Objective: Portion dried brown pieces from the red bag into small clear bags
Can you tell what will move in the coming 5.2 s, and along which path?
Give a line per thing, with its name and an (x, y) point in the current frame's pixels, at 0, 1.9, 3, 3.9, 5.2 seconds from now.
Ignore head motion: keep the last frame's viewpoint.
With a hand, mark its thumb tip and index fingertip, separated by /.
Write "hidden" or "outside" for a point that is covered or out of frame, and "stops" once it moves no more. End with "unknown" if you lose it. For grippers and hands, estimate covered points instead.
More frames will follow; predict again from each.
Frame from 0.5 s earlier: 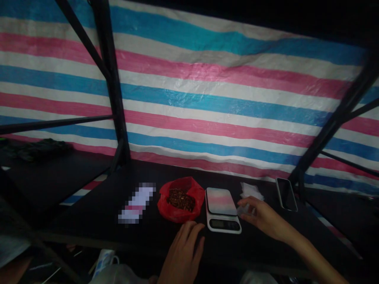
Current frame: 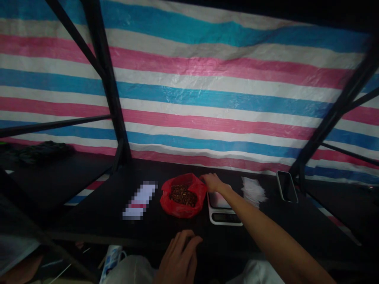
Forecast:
left hand: (189, 249)/(201, 240) (196, 262)/(214, 257) (187, 206)/(196, 205) (201, 205)/(209, 204) (187, 203)/(192, 203)
right hand: (200, 185)/(198, 179) (241, 216)/(235, 220) (242, 217)/(236, 216) (243, 218)/(237, 216) (256, 189)/(253, 188)

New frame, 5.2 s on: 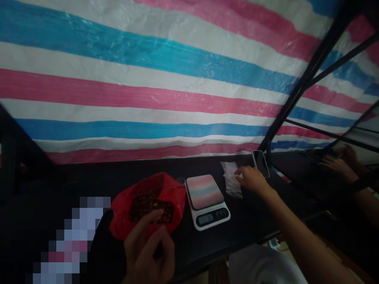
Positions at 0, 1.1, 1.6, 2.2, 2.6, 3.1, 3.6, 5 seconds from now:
small clear plastic cup: (181, 181) hidden hidden hidden hidden hidden hidden (159, 197)
small clear zip bag: (235, 178) (179, 233) (161, 240) (153, 237) (151, 259) (117, 202) (117, 198) (125, 205)
red plastic bag of dried brown pieces: (149, 207) (149, 207) (149, 207) (149, 207) (149, 207) (147, 216) (142, 218) (142, 218)
left hand: (159, 226)/(166, 228) (190, 231)/(189, 245) (187, 253)/(187, 239) (169, 243)/(177, 218) (159, 262)/(162, 258) (139, 188)/(135, 200) (130, 189)/(137, 188) (134, 201)/(127, 190)
right hand: (237, 174)/(234, 174) (179, 227)/(175, 235) (170, 232)/(172, 240) (169, 236)/(158, 240) (172, 248)/(164, 266) (160, 208)/(159, 194) (167, 183)/(162, 178) (170, 200)/(154, 198)

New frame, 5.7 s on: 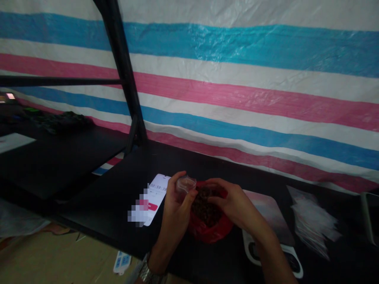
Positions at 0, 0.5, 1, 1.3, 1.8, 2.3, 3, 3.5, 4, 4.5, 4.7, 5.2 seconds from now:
small clear plastic cup: (205, 192) (211, 189) (207, 191) (202, 197) (211, 209) (215, 209) (214, 203) (212, 200) (211, 199) (207, 197) (215, 186) (201, 191)
small clear zip bag: (185, 187) (202, 196) (197, 197) (196, 202) (185, 194) (204, 240) (189, 224) (187, 213) (198, 207) (198, 208) (192, 208) (181, 205)
left hand: (195, 186)/(184, 174) (208, 197)/(206, 181) (203, 199)/(199, 179) (203, 201)/(200, 181) (194, 194)/(188, 178) (213, 236)/(208, 215) (195, 212)/(193, 205) (198, 207)/(192, 200) (201, 207)/(198, 192) (202, 208)/(199, 191) (200, 205)/(193, 191) (192, 194)/(187, 189)
right hand: (209, 198)/(202, 183) (218, 194)/(203, 179) (215, 192)/(198, 187) (218, 198)/(191, 193) (222, 214)/(202, 204) (220, 214)/(207, 202) (212, 207)/(205, 199) (209, 204)/(205, 197) (214, 198)/(210, 189) (210, 203)/(201, 186) (216, 193)/(212, 178) (203, 197)/(199, 191)

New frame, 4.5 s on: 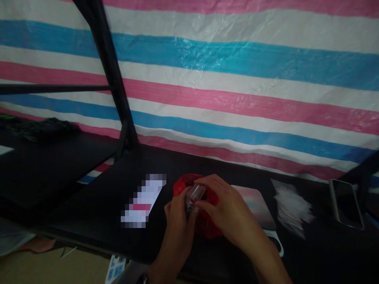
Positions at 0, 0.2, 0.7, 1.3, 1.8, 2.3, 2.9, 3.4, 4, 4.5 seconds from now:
small clear plastic cup: (197, 192) (205, 183) (193, 189) (200, 190) (190, 189) (206, 190) (196, 195) (201, 189) (192, 193) (200, 190)
small clear zip bag: (190, 205) (184, 205) (173, 203) (178, 200) (185, 204) (172, 202) (173, 204) (181, 206) (186, 208) (185, 203)
left hand: (194, 204)/(190, 189) (191, 201)/(185, 189) (183, 192)/(179, 188) (186, 194)/(179, 184) (190, 198)/(185, 185) (182, 196)/(178, 186) (186, 204)/(180, 191) (188, 198)/(180, 189) (194, 204)/(187, 189) (192, 198)/(180, 181)
right hand: (200, 198)/(191, 182) (206, 189)/(201, 176) (194, 194)/(191, 189) (202, 186)/(198, 186) (194, 195)/(186, 178) (208, 193)/(202, 182) (194, 199)/(190, 193) (203, 185)/(200, 182) (195, 200)/(185, 183) (201, 191)/(197, 181)

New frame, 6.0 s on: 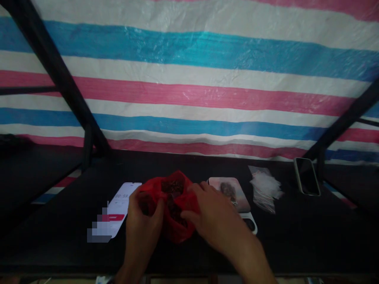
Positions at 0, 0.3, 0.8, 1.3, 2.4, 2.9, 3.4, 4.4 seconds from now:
small clear zip bag: (228, 192) (228, 192) (228, 192) (229, 194) (181, 209) (180, 211) (184, 210) (231, 196)
left hand: (164, 193)/(148, 184) (148, 196)/(137, 186) (150, 214)/(132, 205) (165, 216)/(171, 210) (176, 215)/(169, 200) (177, 224)/(164, 204) (180, 228)/(172, 206) (185, 233)/(194, 230)
right hand: (192, 205)/(191, 193) (198, 185)/(190, 182) (235, 172)/(231, 166) (233, 179)/(230, 180) (178, 189)/(174, 182) (174, 194)/(169, 187) (179, 191)/(176, 183) (241, 179)/(240, 180)

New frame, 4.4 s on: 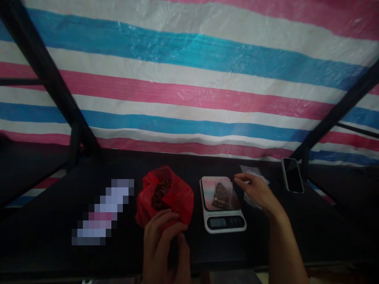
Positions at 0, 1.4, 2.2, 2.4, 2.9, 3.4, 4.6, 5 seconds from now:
small clear zip bag: (222, 195) (221, 192) (169, 201) (170, 201) (173, 196) (218, 190) (217, 188) (210, 178)
left hand: (176, 232)/(185, 228) (184, 234)/(197, 238) (160, 211)/(161, 202) (163, 211)/(162, 201) (160, 217)/(165, 200) (169, 222)/(178, 212) (178, 227)/(188, 226) (175, 216)/(178, 204)
right hand: (232, 178)/(232, 179) (224, 176)/(228, 174) (165, 182)/(160, 181) (165, 183)/(159, 183) (174, 180)/(172, 178) (226, 178)/(225, 179) (228, 173)/(227, 173) (214, 168)/(215, 161)

